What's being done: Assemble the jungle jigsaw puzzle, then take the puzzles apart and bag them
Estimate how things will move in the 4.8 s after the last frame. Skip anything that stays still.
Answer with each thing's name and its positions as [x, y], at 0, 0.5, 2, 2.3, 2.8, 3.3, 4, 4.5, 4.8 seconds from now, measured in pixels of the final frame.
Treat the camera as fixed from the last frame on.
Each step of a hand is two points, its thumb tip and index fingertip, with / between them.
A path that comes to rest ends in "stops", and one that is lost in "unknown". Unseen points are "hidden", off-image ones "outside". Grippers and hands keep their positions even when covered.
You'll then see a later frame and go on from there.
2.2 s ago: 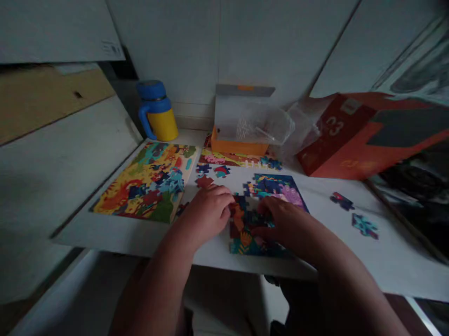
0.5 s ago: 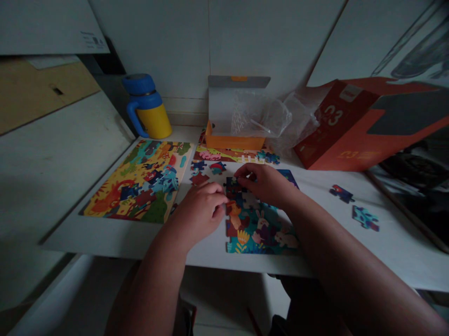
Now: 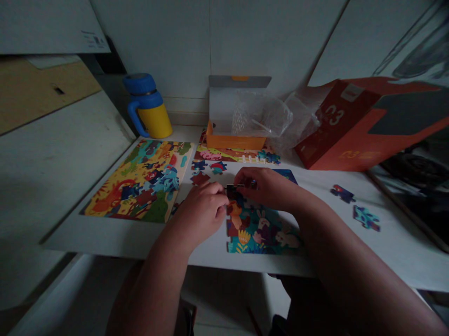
dark green puzzle piece: [232, 189] [236, 175] [241, 170] [239, 173] [239, 174] [242, 170] [243, 168] [255, 154] [254, 154]
navy puzzle piece with red patch: [199, 166] [199, 166] [199, 166] [199, 166] [199, 166] [200, 165] [216, 163] [237, 184] [237, 184]
left hand: [220, 205]/[227, 212] [221, 205]/[229, 211] [170, 195]/[165, 196] [190, 200]/[185, 196] [198, 164]/[195, 161] [197, 168]/[192, 162] [211, 163]/[202, 158] [233, 185]/[234, 180] [232, 182]/[233, 179]
right hand: [243, 190]/[238, 189] [243, 176]/[243, 175] [247, 170]/[248, 170] [244, 172]/[246, 174] [244, 173]/[245, 174] [248, 168]/[249, 170] [249, 164]/[251, 167] [261, 149]/[263, 153] [259, 150]/[261, 154]

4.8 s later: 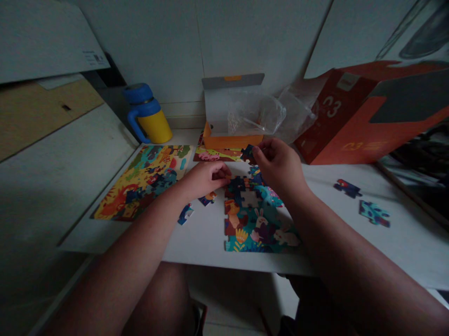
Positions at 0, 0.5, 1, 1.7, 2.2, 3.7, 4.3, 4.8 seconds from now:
dark green puzzle piece: [248, 153] [247, 156] [244, 158] [232, 171] [222, 179] [219, 183] [221, 180] [222, 179]
left hand: [229, 182]/[230, 178] [231, 186]/[234, 180] [233, 189]/[240, 188] [217, 193]/[204, 196] [216, 182]/[217, 178] [223, 185]/[217, 181] [223, 180]/[222, 181] [228, 182]/[224, 179]
right hand: [253, 149]/[256, 153] [252, 151]/[255, 154] [250, 154]/[253, 156] [236, 168]/[238, 171] [228, 180]/[226, 177] [245, 190]/[241, 182] stops

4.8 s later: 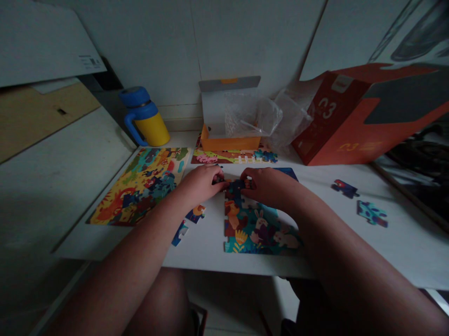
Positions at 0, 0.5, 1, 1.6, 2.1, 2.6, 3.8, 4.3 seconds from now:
red-brown puzzle piece with blue tab: hidden hidden hidden hidden [194, 176] [193, 176] [233, 172] [245, 160]
left hand: [226, 185]/[222, 182] [224, 184]/[223, 184] [224, 190]/[225, 188] [209, 166]/[214, 168] [197, 185]/[196, 174] [196, 186]/[191, 178] [104, 119]/[132, 128] [191, 216]/[176, 213]
right hand: [244, 190]/[243, 182] [244, 191]/[243, 182] [244, 190]/[242, 182] [244, 191]/[243, 182] [244, 191]/[242, 182] [244, 191]/[242, 181] [238, 167]/[240, 172] [250, 154]/[252, 160]

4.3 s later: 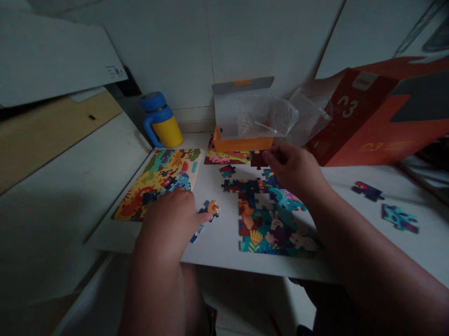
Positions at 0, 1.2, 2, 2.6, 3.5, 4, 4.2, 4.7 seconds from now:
red-brown puzzle piece with blue tab: [259, 161] [250, 220] stops
orange and navy puzzle piece: [210, 209] [207, 202] [222, 194] [228, 181] [246, 166] [235, 169] [245, 166] [243, 175]
left hand: [206, 215]/[192, 211] [203, 207]/[205, 204] [222, 200]/[229, 193] [225, 182]/[232, 172] [228, 189]/[231, 185] [226, 189]/[227, 181] stops
right hand: [265, 155]/[266, 160] [243, 195]/[243, 196] [233, 199]/[233, 194] [235, 187]/[239, 186] [251, 169]/[252, 164] [243, 173]/[247, 171] [252, 167]/[255, 164] [251, 172]/[250, 167]

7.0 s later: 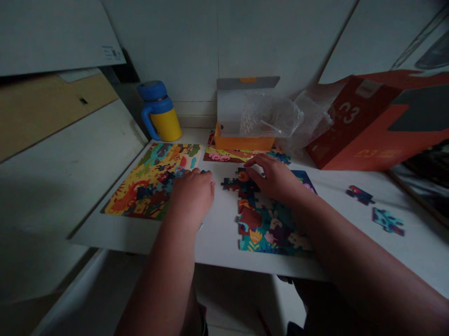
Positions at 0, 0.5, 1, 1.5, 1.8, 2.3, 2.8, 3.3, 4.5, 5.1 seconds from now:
red-brown puzzle piece with blue tab: [250, 219] [251, 219] [230, 213] stops
dark red puzzle piece: [158, 198] [158, 198] [158, 198] [158, 198] [158, 198] [158, 198] [157, 199] [156, 199] [163, 193] [228, 193]
left hand: [211, 182]/[210, 184] [254, 234]/[251, 213] [232, 222]/[228, 210] [234, 219]/[229, 206] [235, 218]/[229, 207] [232, 212]/[227, 206] [193, 188]/[189, 180] [161, 203]/[156, 191] [174, 194]/[169, 189] [222, 197]/[237, 183]
right hand: [249, 170]/[245, 169] [254, 162]/[252, 164] [255, 160]/[253, 164] [254, 163]/[252, 165] [253, 164]/[252, 168] [253, 165]/[252, 169] [253, 165]/[252, 169] [253, 166]/[252, 168] [253, 166]/[252, 167] [236, 197]/[235, 192]

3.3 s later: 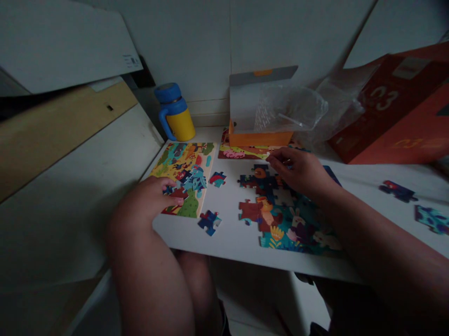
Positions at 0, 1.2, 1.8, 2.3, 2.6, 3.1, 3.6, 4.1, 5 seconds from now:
dark red puzzle piece: [176, 196] [182, 190] [247, 189] [254, 180] [255, 177] [250, 192] stops
left hand: [180, 200]/[175, 188] [192, 191]/[187, 186] [240, 193]/[255, 179] [250, 171]/[250, 161] [246, 175]/[247, 174] [241, 188]/[243, 187] [242, 190]/[243, 188] [244, 194]/[244, 192] [246, 193]/[245, 194]
right hand: [270, 161]/[269, 164] [270, 161]/[269, 162] [255, 193]/[253, 188] [258, 188]/[257, 186] [257, 185]/[258, 184] [256, 188]/[252, 187] [257, 190]/[255, 189] [258, 185]/[258, 188] [260, 178]/[267, 185]

